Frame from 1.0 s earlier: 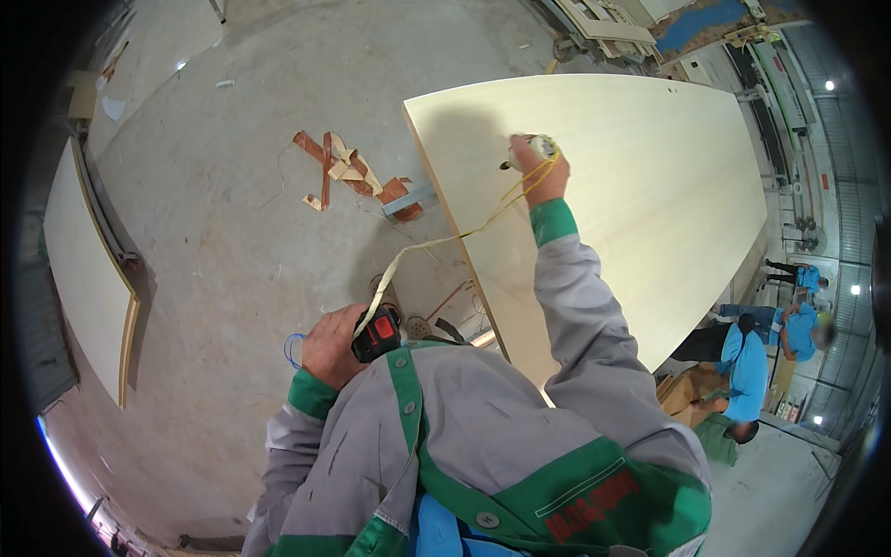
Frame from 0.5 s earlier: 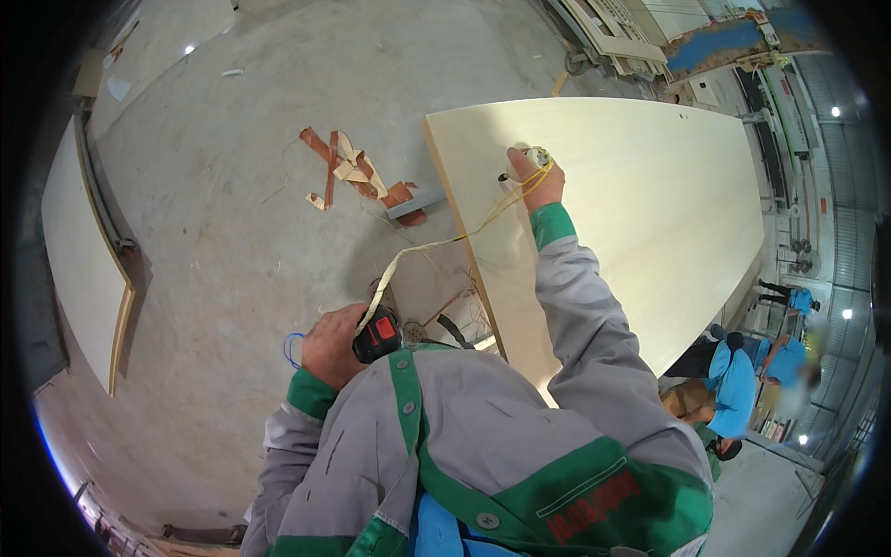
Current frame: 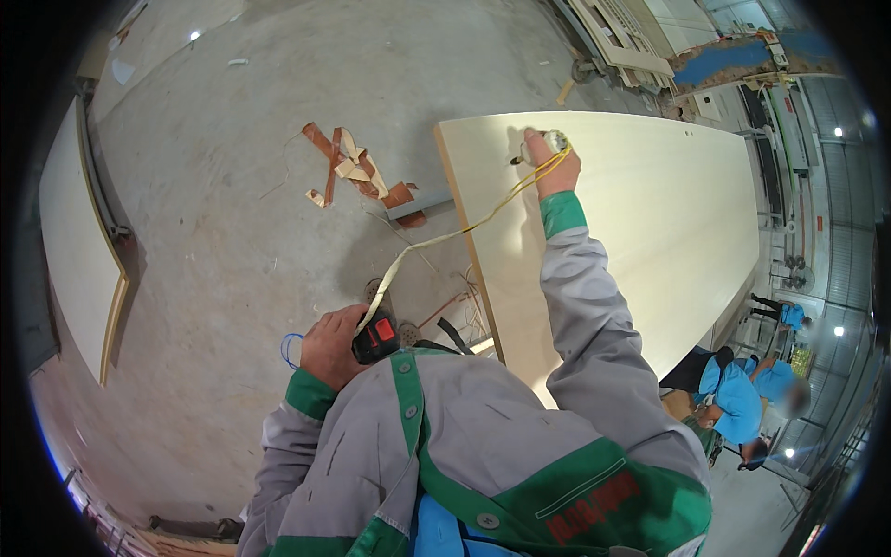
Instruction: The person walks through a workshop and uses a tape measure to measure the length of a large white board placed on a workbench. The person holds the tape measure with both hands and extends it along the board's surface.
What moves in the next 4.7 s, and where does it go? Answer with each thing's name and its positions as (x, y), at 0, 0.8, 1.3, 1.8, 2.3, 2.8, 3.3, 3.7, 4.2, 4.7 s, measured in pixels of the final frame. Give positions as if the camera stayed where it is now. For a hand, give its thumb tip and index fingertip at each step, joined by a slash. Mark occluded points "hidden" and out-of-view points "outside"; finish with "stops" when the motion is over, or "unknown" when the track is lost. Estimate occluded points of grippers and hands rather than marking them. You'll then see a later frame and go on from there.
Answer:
black and red battery pack: (376, 337) (372, 326) (381, 303) (524, 317) (529, 316) (529, 317) (527, 305) (531, 314) (511, 489) (542, 493)
small white wired rotary tool: (544, 146) (536, 112) (604, 141) (647, 450) (586, 420) (513, 357) (525, 352) (546, 536) outside outside
left hand: (390, 358)/(367, 308) (385, 351)/(361, 297) (382, 327)/(378, 271) (503, 324)/(541, 303) (511, 324)/(534, 285) (510, 327)/(533, 289) (501, 310)/(533, 280) (515, 326)/(532, 298) (516, 491)/(507, 489) (546, 498)/(538, 492)
right hand: (527, 132)/(530, 136) (517, 97)/(523, 106) (593, 123)/(587, 124) (646, 429)/(656, 429) (578, 413)/(596, 412) (513, 359)/(525, 344) (523, 358)/(540, 345) (555, 517)/(564, 527) outside outside

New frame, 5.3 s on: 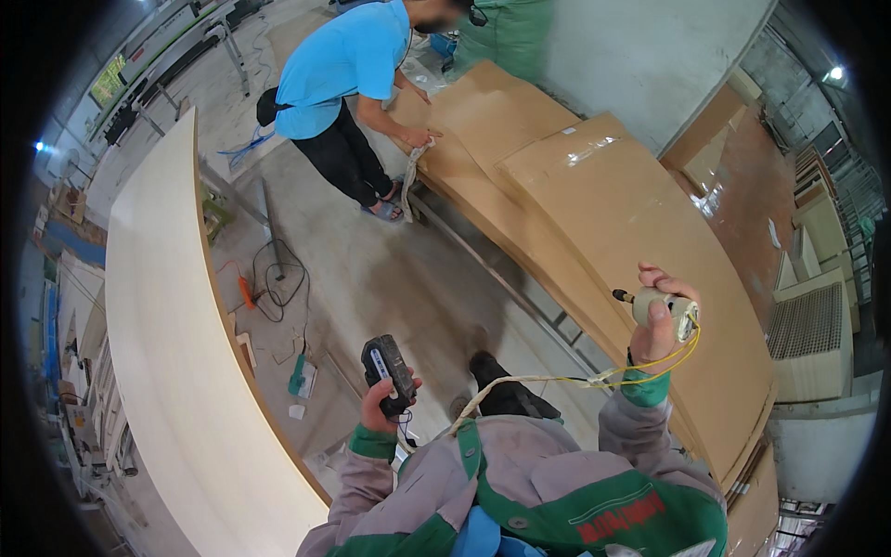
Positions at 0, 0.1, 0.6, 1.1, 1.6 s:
black and red battery pack: (388, 373) (379, 351) (317, 264) (256, 229) (242, 169)
small white wired rotary tool: (664, 312) (641, 259) (470, 77) (276, 85) (250, 67)
left hand: (384, 381)/(399, 366) (374, 354)/(389, 342) (311, 265)/(324, 258) (255, 226)/(265, 226) (242, 165)/(249, 169)
right hand: (653, 306)/(665, 280) (630, 253)/(642, 232) (479, 83)/(462, 73) (265, 88)/(265, 94) (249, 60)/(249, 68)

